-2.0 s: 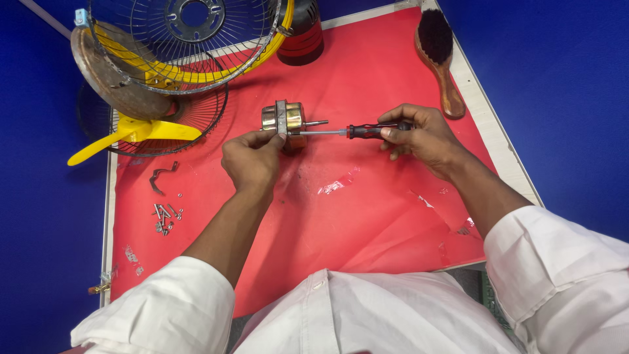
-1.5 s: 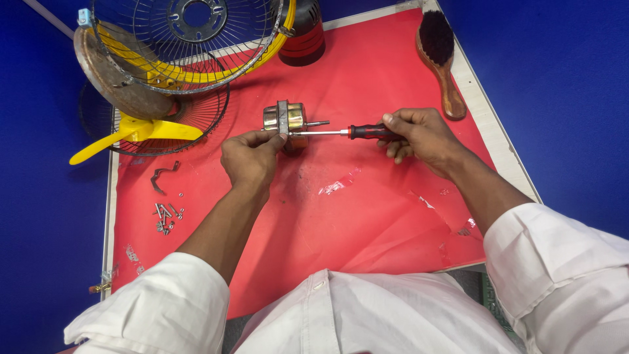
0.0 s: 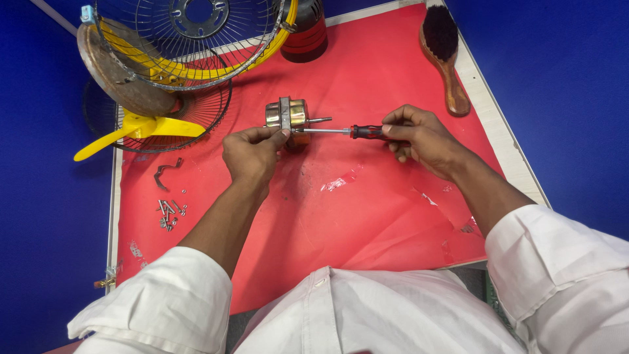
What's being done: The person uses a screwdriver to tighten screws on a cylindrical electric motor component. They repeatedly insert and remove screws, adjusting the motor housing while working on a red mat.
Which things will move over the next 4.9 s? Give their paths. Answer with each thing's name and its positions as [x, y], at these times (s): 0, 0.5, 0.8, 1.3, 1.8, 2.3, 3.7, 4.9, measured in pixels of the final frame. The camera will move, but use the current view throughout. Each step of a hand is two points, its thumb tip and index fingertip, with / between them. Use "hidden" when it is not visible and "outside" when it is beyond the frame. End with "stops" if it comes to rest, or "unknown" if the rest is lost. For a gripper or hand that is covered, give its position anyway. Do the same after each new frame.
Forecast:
black and red screwdriver: [360, 132] [361, 130] [359, 131] [358, 132] [348, 143] [332, 154] [315, 169] [309, 175]
left hand: [285, 132]/[281, 132] [285, 136]/[281, 136] [286, 136]/[280, 136] [283, 133]/[279, 133] [278, 133]/[270, 131] [271, 130]/[263, 128] [267, 136]/[261, 131] [267, 136]/[260, 131]
right hand: [385, 127]/[383, 127] [385, 116]/[380, 131] [383, 131]/[379, 125] [380, 128]/[377, 130] [363, 152]/[359, 141] [340, 168]/[337, 151] [323, 186]/[323, 167] [317, 194]/[317, 174]

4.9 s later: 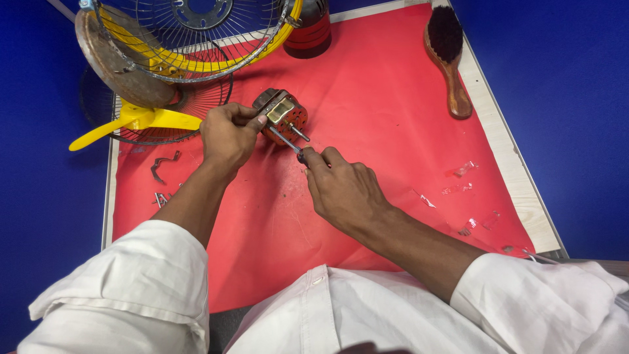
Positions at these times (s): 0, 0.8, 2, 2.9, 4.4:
brass cylindrical electric motor: [280, 114] [249, 99] [257, 96] [261, 103] [268, 103]
black and red screwdriver: [303, 156] [319, 136] [321, 143] [323, 134] [313, 142]
left hand: [263, 119]/[256, 115] [259, 117]/[250, 120] [266, 103]/[236, 78] [249, 116]/[241, 91] [253, 115]/[244, 105]
right hand: [310, 176]/[311, 156] [324, 145]/[320, 139] [328, 154]/[324, 143] [330, 148]/[328, 136] [325, 159]/[322, 140]

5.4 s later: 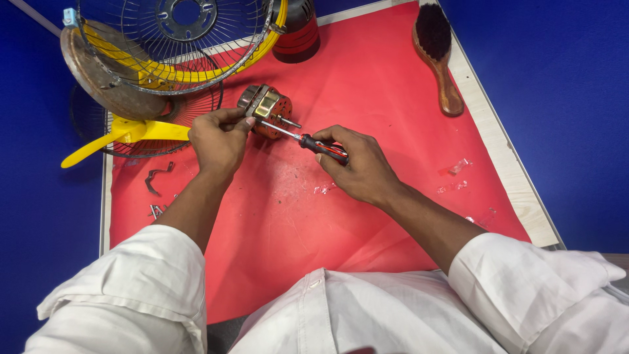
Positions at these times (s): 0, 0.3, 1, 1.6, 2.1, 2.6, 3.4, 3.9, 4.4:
black and red screwdriver: [309, 143] [312, 144] [308, 144] [303, 145] [305, 141] [298, 147] [297, 152] [297, 154] [333, 142]
left hand: [251, 120]/[242, 112] [253, 121]/[245, 112] [252, 122]/[245, 114] [249, 118]/[240, 110] [247, 117]/[240, 111] [246, 117]/[241, 115] [248, 122]/[240, 118] [247, 122]/[239, 119] [267, 121]/[244, 99]
right hand: [324, 157]/[316, 141] [325, 159]/[321, 143] [321, 153]/[319, 145] [314, 159]/[316, 148] [316, 154]/[314, 139] [307, 153]/[304, 151] [296, 154]/[300, 153] [304, 156]/[304, 167] [340, 149]/[337, 146]

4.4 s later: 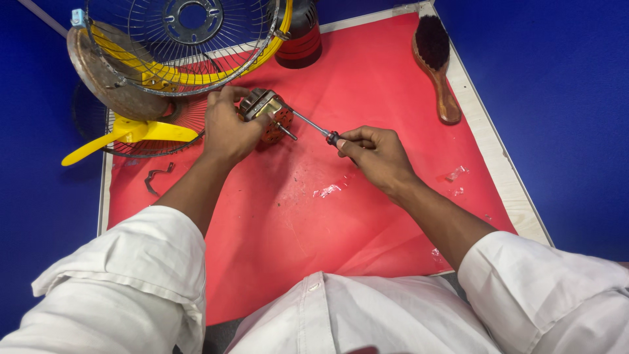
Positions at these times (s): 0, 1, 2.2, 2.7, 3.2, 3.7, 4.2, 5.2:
brass cylindrical electric motor: [266, 114] [256, 120] [254, 138] [264, 141] stops
black and red screwdriver: [333, 138] [366, 145] [368, 137] [377, 141] stops
left hand: [268, 117]/[245, 95] [270, 136]/[236, 112] [277, 163]/[240, 136] [255, 183]/[260, 175] [258, 190]/[272, 176] [251, 183]/[263, 181] [169, 200]/[146, 189] [140, 202]/[133, 190]
right hand: [340, 145]/[337, 143] [368, 157]/[373, 146] [370, 148]/[374, 135] [292, 172]/[314, 177] [246, 179]/[258, 193] [238, 186]/[256, 194] [259, 193]/[255, 192] [264, 199]/[260, 202]

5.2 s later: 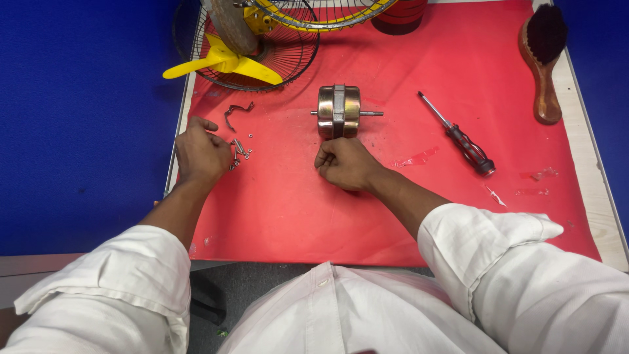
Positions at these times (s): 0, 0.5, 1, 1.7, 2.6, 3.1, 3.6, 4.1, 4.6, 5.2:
brass cylindrical electric motor: [339, 111] [339, 111] [339, 111] [339, 111] [339, 111] [355, 106] [368, 101] [372, 98] stops
long silver screw: hidden [293, 157] [329, 152] [386, 140] [367, 114] [374, 109] [383, 110] [385, 113] [382, 110] [371, 111]
small metal nut: hidden hidden hidden hidden [331, 114] [344, 118] [359, 115] [362, 113] [363, 111] hidden
left hand: [213, 140]/[208, 127] [285, 147]/[279, 132] [262, 137]/[255, 126] [277, 140]/[272, 141] [327, 112]/[322, 113] [338, 116]/[332, 119] [354, 113]/[348, 114] [355, 115]/[353, 115] stops
right hand: [327, 167]/[322, 169] [300, 162]/[306, 163] [332, 159]/[326, 149] [388, 142]/[386, 135] [378, 115]/[379, 117] [385, 109]/[387, 114] [395, 105]/[397, 108] [393, 113]/[395, 111] [394, 106]/[396, 107] [381, 114]/[382, 108]

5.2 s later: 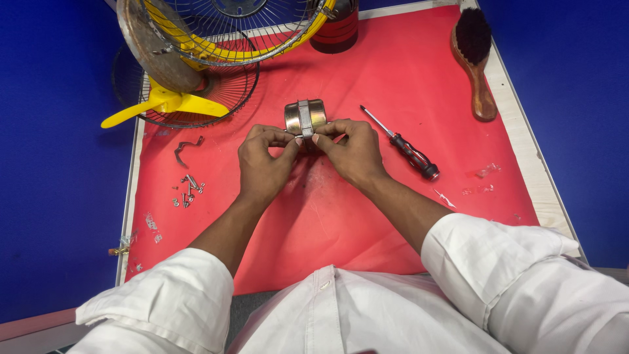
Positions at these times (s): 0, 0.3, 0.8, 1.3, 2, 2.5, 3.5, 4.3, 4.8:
black and red screwdriver: [400, 143] [400, 143] [400, 143] [400, 143] [391, 145] [390, 142] [368, 159] [368, 156] [369, 153]
right hand: [317, 139]/[318, 132] [316, 141]/[317, 132] [318, 143]/[319, 134] [320, 141]/[320, 133] [395, 161]/[402, 137] [409, 152]/[410, 142] [386, 165]/[388, 162] [384, 170]/[386, 157] [400, 167]/[396, 148]

